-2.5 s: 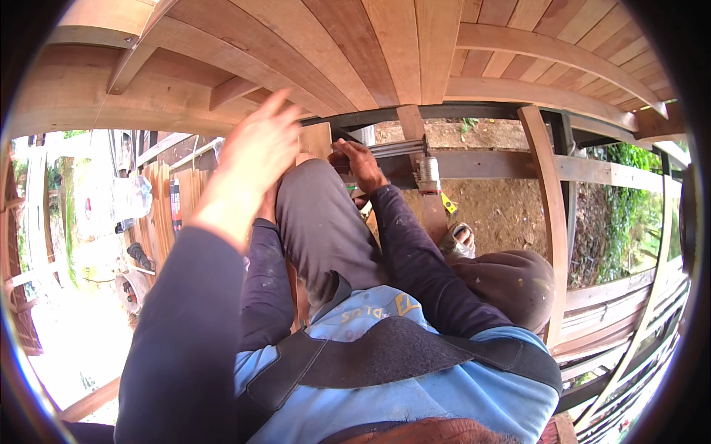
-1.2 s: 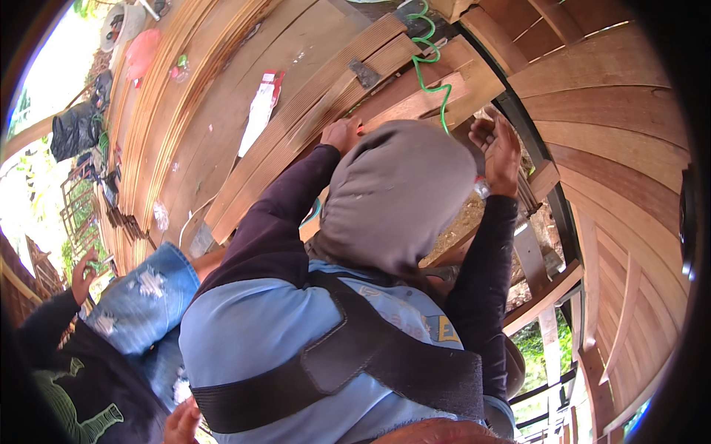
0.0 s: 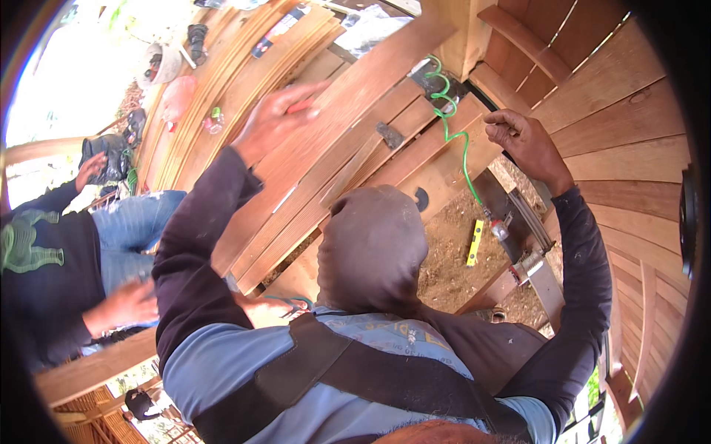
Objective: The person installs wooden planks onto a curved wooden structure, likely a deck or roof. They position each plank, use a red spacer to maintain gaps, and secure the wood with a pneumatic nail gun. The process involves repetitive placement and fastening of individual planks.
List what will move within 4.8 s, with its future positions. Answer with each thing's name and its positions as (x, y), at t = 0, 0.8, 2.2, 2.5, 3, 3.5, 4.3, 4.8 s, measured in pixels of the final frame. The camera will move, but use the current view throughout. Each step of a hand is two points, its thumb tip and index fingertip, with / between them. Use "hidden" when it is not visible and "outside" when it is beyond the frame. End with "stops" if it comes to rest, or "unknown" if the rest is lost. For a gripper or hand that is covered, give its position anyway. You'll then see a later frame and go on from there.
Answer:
light brown wooden plank: (322, 128) (366, 94) hidden (658, 327) (674, 307) (675, 297) hidden hidden
left hand: (318, 111)/(325, 82) (318, 38)/(324, 31) (652, 293)/(651, 273) unknown
right hand: (491, 128)/(491, 123) (421, 157)/(400, 115) unknown

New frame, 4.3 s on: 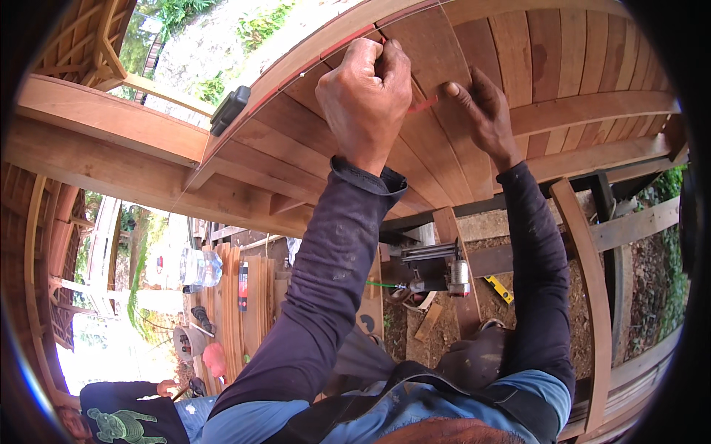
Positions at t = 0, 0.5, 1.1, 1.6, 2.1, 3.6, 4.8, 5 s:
light brown wooden plank: (447, 102) (446, 101) (445, 100) (445, 98) (444, 100) (480, 182) (439, 106) (436, 109)
pneumatic nail gun: (439, 272) (439, 272) (439, 272) (439, 272) (439, 272) (444, 271) (503, 121) (504, 117)
left hand: (391, 47)/(386, 70) (393, 46)/(387, 66) (393, 47)/(387, 68) (395, 46)/(389, 65) (406, 52)/(388, 71) (419, 36)/(402, 64) (412, 49)/(392, 68) (413, 50)/(394, 68)
right hand: (450, 83)/(454, 88) (450, 84)/(450, 83) (448, 83)/(448, 83) (447, 81)/(447, 83) (448, 82)/(448, 82) (432, 276)/(423, 277) (467, 157)/(482, 135) (466, 148)/(479, 129)

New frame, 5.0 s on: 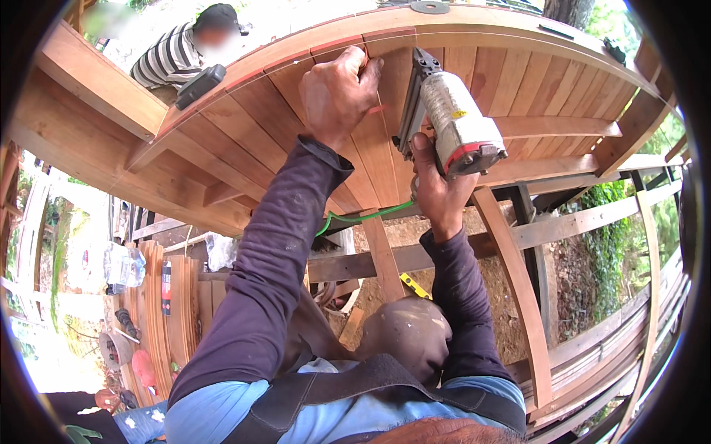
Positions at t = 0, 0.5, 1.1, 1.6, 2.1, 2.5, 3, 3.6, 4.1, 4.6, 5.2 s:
light brown wooden plank: (393, 109) (391, 107) (385, 111) (383, 133) (421, 125) stops
light brown wooden plank: hidden hidden hidden hidden hidden hidden hidden hidden (247, 336) (221, 263) (350, 164)
pneumatic nail gun: (447, 120) (444, 112) (433, 114) (408, 112) (408, 221) (394, 264) (390, 268) stops
thin red spacer: (364, 61) (365, 64) hidden hidden hidden hidden hidden hidden (230, 339) (182, 317) (335, 165)
left hand: (382, 61)/(362, 73) (379, 59)/(362, 71) (380, 60)/(362, 71) (380, 65)/(368, 65) (397, 116)/(393, 116) (217, 236)/(217, 238) (259, 304)/(261, 309) (274, 316)/(273, 317) (251, 352)/(240, 343) (190, 316)/(180, 282) (407, 216)/(418, 206)
right hand: (412, 142)/(424, 129) (411, 136)/(423, 122) (403, 140)/(413, 127) (390, 138)/(402, 128) (433, 215)/(425, 203) (415, 251)/(404, 254) (404, 265)/(395, 270) (393, 282)/(380, 300) (369, 313)/(375, 323) (361, 234)/(357, 223) (391, 155)/(358, 138)

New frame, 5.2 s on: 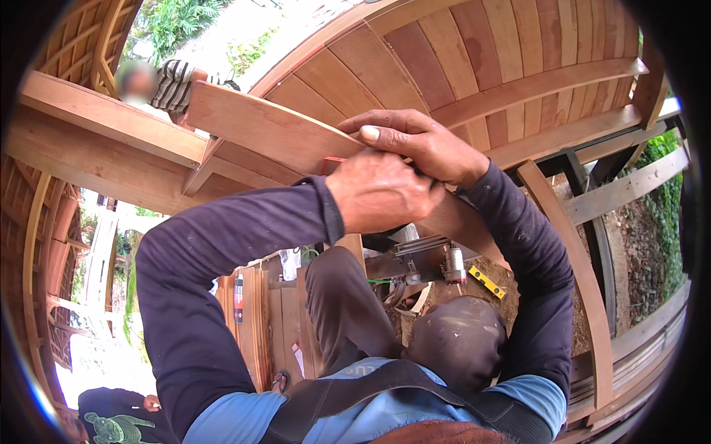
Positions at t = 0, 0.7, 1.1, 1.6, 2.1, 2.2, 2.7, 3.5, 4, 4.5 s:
light brown wooden plank: (339, 155) (440, 108) (442, 96) (428, 86) (428, 89) (428, 90) (428, 87) (426, 87) (428, 89) (447, 115)
thin red spacer: (333, 160) (355, 82) (368, 42) (370, 33) (371, 33) (372, 33) (371, 34) (370, 33) (369, 33) hidden
left hand: (412, 196)/(423, 185) (430, 198)/(423, 187) (375, 52)/(369, 53) (377, 40)/(369, 46) (386, 35)/(373, 47) (387, 35)/(373, 47) (384, 35)/(373, 49) (385, 35)/(371, 50) (385, 35)/(371, 51) (382, 23)/(368, 44)
right hand: (362, 138)/(342, 131) (451, 129)/(447, 123) (455, 98)/(459, 89) (437, 84)/(439, 74) (435, 88)/(440, 72) (436, 88)/(441, 72) (435, 89)/(440, 75) (434, 88)/(442, 75) (433, 89)/(441, 74) (453, 197)/(447, 199)

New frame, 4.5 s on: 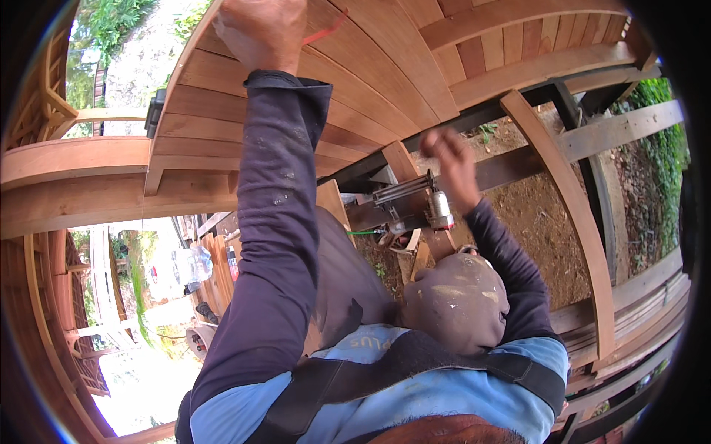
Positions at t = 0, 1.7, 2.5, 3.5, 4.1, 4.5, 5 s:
light brown wooden plank: (402, 50) (388, 24) (381, 24) (382, 31) (369, 41) (388, 36) (388, 36)
pneumatic nail gun: (420, 206) (491, 127) outside outside (393, 1) (526, 134) (529, 155)
thin red spacer: hidden hidden hidden hidden hidden (280, 4) outside
left hand: outside outside outside outside outside (287, 2)/(279, 21) outside
right hand: (428, 142)/(421, 143) (479, 140)/(480, 125) (377, 26)/(380, 4) (359, 34)/(363, 20) (376, 49)/(374, 32) (520, 139)/(511, 133) (536, 154)/(526, 146)

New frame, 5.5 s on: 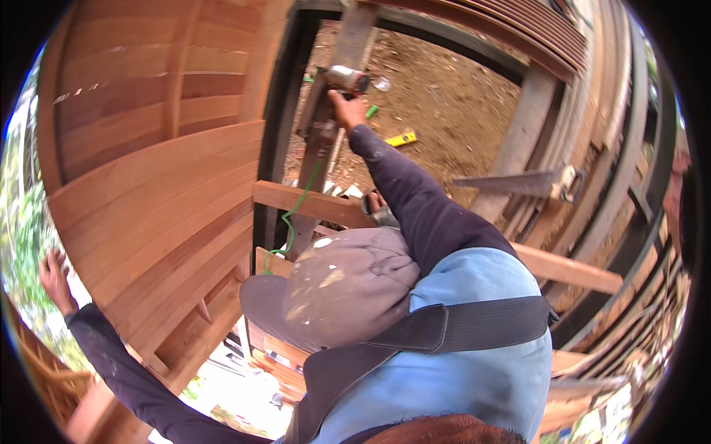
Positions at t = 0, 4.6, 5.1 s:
reddish brown wooden plank: hidden (445, 3) outside
right hand: (333, 91)/(341, 95) outside outside

